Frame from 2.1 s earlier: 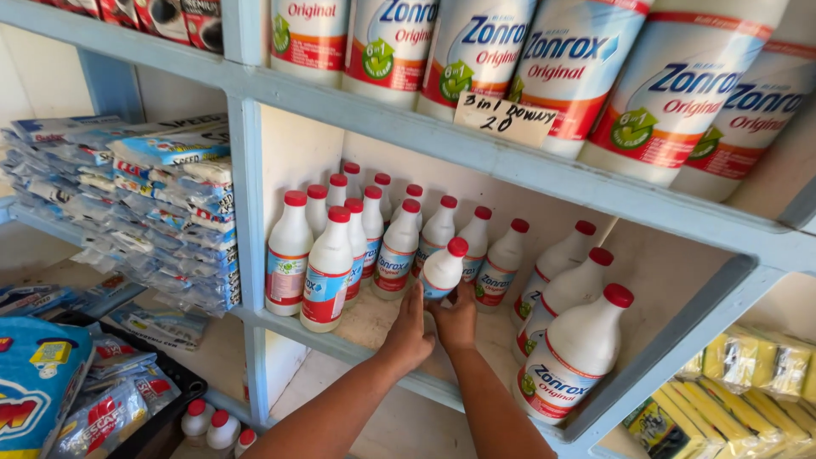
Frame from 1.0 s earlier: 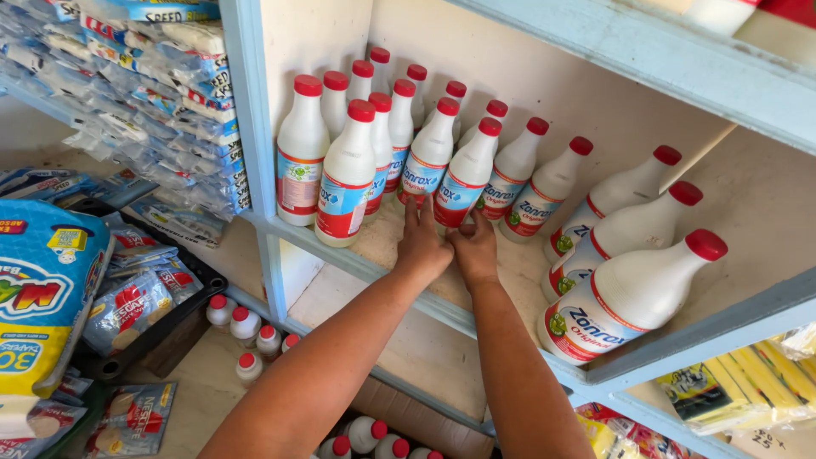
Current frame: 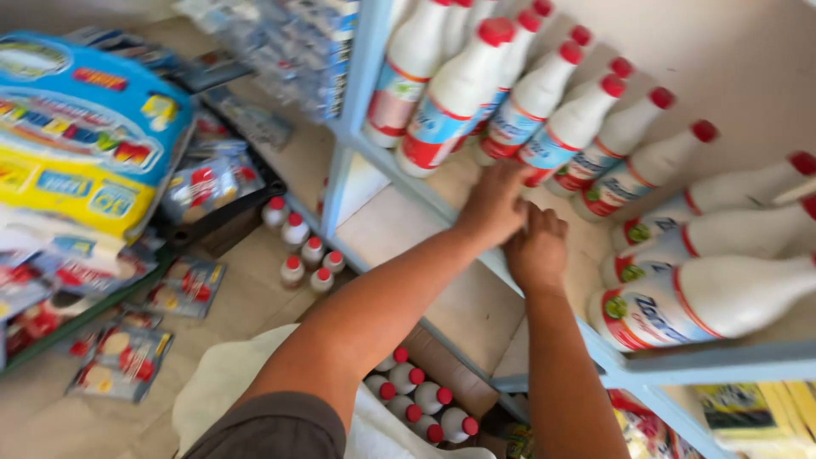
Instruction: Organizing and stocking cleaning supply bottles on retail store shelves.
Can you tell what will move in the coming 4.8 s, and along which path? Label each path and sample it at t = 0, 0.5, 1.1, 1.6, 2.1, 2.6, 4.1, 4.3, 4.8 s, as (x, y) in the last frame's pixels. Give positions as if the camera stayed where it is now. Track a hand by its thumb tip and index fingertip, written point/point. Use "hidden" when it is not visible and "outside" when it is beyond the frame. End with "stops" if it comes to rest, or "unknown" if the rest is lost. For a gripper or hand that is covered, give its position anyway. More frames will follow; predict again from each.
small white Zonrox bottle with red cap: (294, 231) (294, 231) (294, 231) (296, 230) (278, 261) (244, 312) hidden (256, 309) (256, 309)
small white packet with blue logo: hidden hidden hidden hidden hidden hidden hidden (320, 238) (278, 249)
left hand: (520, 198)/(529, 168) (358, 256)/(373, 240) (306, 242)/(303, 211) (298, 247)/(292, 230) (281, 267)/(269, 258) (249, 319)/(237, 308) (327, 228)/(327, 221) (315, 242)/(321, 239) (267, 266)/(276, 252)
right hand: (514, 231)/(521, 204) (532, 225)/(536, 216) (530, 228)/(534, 225) (532, 227)/(536, 225) (531, 229)/(536, 227) (546, 230)/(545, 234) (571, 254)/(580, 244) (550, 245)/(569, 218) (538, 225)/(553, 204)

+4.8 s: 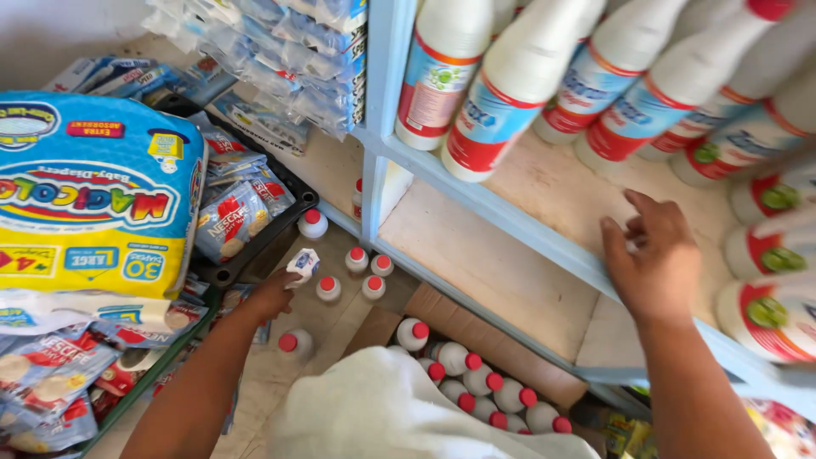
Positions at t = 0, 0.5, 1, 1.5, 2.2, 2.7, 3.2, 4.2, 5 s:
small white packet with blue logo: (302, 266) (364, 354) (271, 401) (292, 381) (327, 354) outside outside hidden hidden
pale green towel: (383, 414) (383, 414) (383, 414) (383, 414) (383, 414) (404, 419) (423, 438) outside outside
left hand: (293, 294)/(300, 277) (362, 390)/(383, 349) (341, 419)/(351, 405) (281, 399)/(268, 371) (312, 402)/(307, 402) (321, 404)/(329, 382) unknown
right hand: (609, 225)/(626, 195) (362, 413)/(371, 352) (577, 450)/(589, 421) outside/(578, 433) outside outside outside outside outside

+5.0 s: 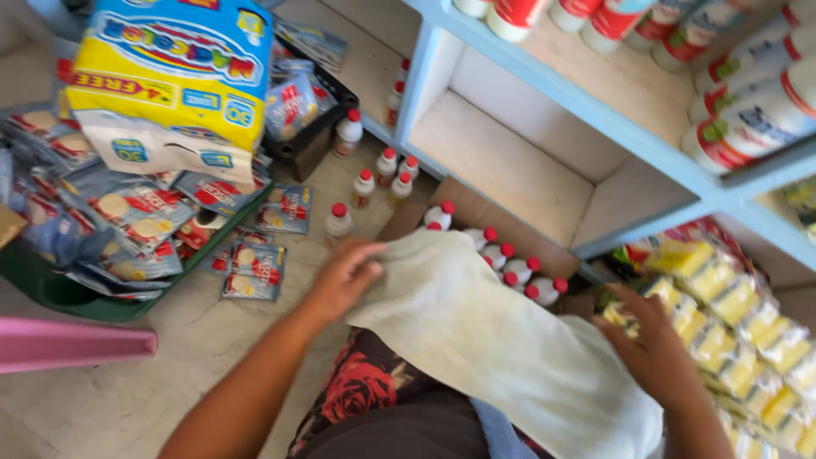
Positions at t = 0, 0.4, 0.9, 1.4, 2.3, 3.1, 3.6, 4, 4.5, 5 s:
small white Zonrox bottle with red cap: (338, 223) (338, 223) (338, 223) (338, 223) (317, 230) (388, 172) (541, 163) (637, 108) (702, 24) outside
pale green towel: (491, 344) (470, 314) (446, 297) (430, 275) (380, 194) stops
left hand: (377, 269)/(383, 248) (397, 271)/(404, 256) (377, 272)/(383, 265) (334, 230)/(328, 203) (326, 234)/(317, 207) (400, 177)/(386, 161) (579, 159)/(571, 131) (608, 152)/(620, 83) (643, 109)/(660, 22) (613, 113)/(638, 49)
right hand: (605, 325)/(618, 288) (431, 232)/(427, 213) (400, 260)/(390, 238) (434, 236)/(421, 210) (481, 228)/(475, 214) (476, 210)/(475, 189) (504, 195)/(532, 164) (596, 150)/(633, 120) (640, 74)/(678, 39) (629, 70)/(655, 33)

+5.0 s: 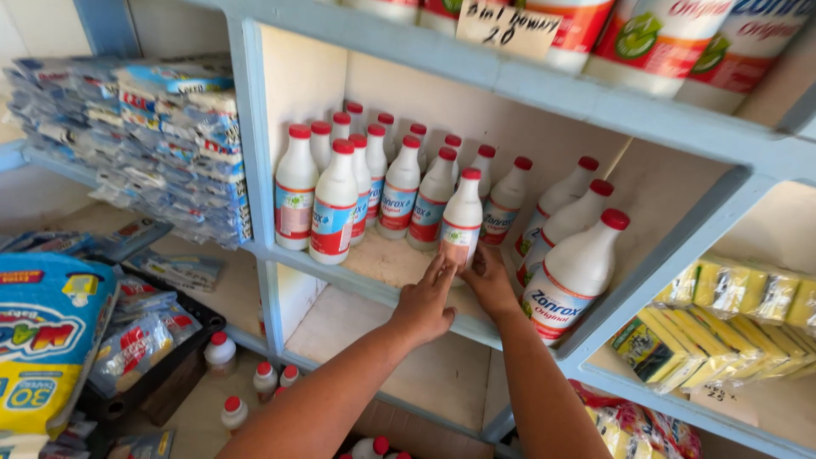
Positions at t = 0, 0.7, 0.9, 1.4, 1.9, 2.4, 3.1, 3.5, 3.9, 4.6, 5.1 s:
small white Zonrox bottle with red cap: (460, 223) (467, 221) (466, 223) (468, 225) (465, 224) (465, 215) (463, 212) (465, 208) (463, 207) (463, 205) (465, 214)
left hand: (453, 316)/(452, 264) (453, 314)/(456, 267) (452, 316)/(455, 268) (451, 310)/(454, 272) (449, 305)/(445, 266) (447, 298)/(448, 271) (450, 295)/(447, 255) (452, 289)/(447, 251) (453, 286)/(446, 251) stops
right hand: (459, 274)/(469, 244) (467, 267)/(472, 251) (460, 268)/(478, 247) (467, 270)/(478, 258) (462, 268)/(470, 261) (465, 252)/(474, 244) (469, 253)/(470, 251) (464, 251)/(467, 247) (461, 250)/(466, 243) (460, 251)/(465, 243) (461, 282)/(460, 265)

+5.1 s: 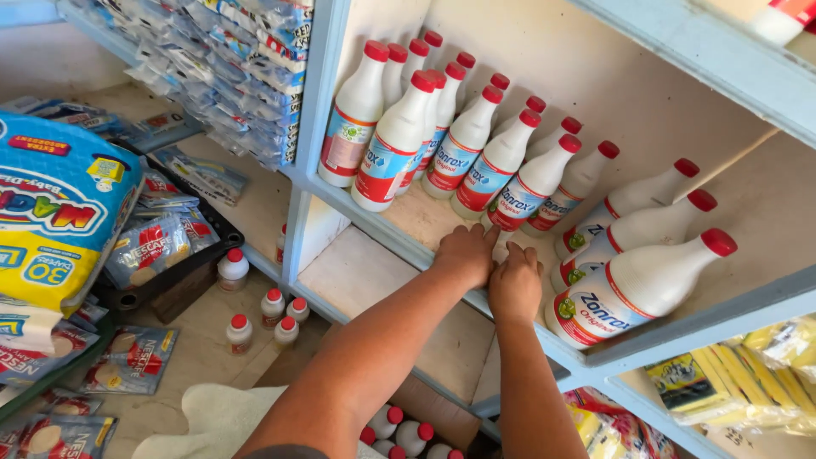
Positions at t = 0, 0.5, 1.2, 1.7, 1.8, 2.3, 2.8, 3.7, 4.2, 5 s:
small white Zonrox bottle with red cap: (232, 269) (232, 269) (232, 269) (253, 256) (255, 259) (251, 284) (193, 358) (372, 442) (446, 377) (547, 271)
left hand: (490, 263)/(495, 226) (433, 293)/(460, 277) (233, 320)/(236, 300) (250, 285)/(250, 252) (253, 284)/(255, 252) (236, 309)/(234, 295) (203, 356)/(191, 348) (364, 399)/(376, 382) (405, 372)/(414, 322) (504, 318)/(501, 257)
right hand: (507, 263)/(508, 244) (512, 257)/(510, 247) (513, 261)/(510, 256) (505, 257)/(506, 253) (504, 257)/(505, 254) (511, 264)/(511, 261) (506, 262)/(508, 263) outside/(356, 382) (408, 410)/(418, 353) (507, 288)/(543, 270)

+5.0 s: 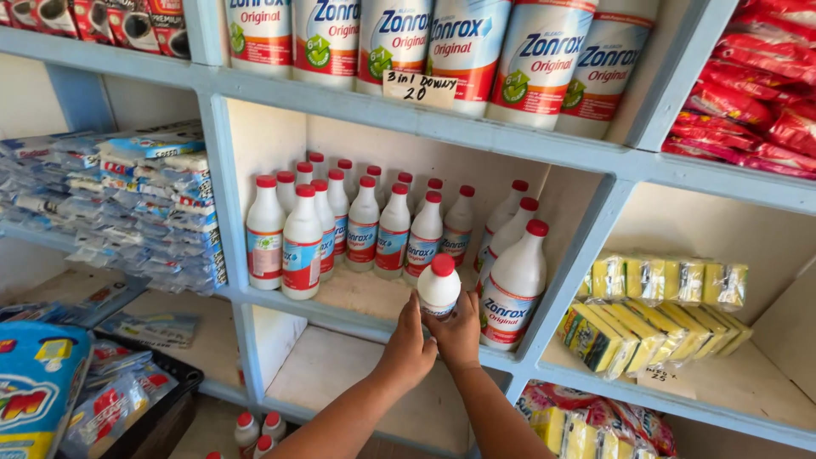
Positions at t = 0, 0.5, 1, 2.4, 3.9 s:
small white Zonrox bottle with red cap: (439, 288) (451, 267) (451, 261) (455, 244) (461, 241)
left hand: (431, 340)/(412, 292) (435, 328)/(427, 286) (432, 335)/(440, 302) (444, 315)/(442, 290) (374, 382)/(396, 363)
right hand: (424, 314)/(446, 291) (430, 301)/(463, 283) (440, 308)/(463, 299) (449, 285)/(448, 292) (395, 373)/(394, 364)

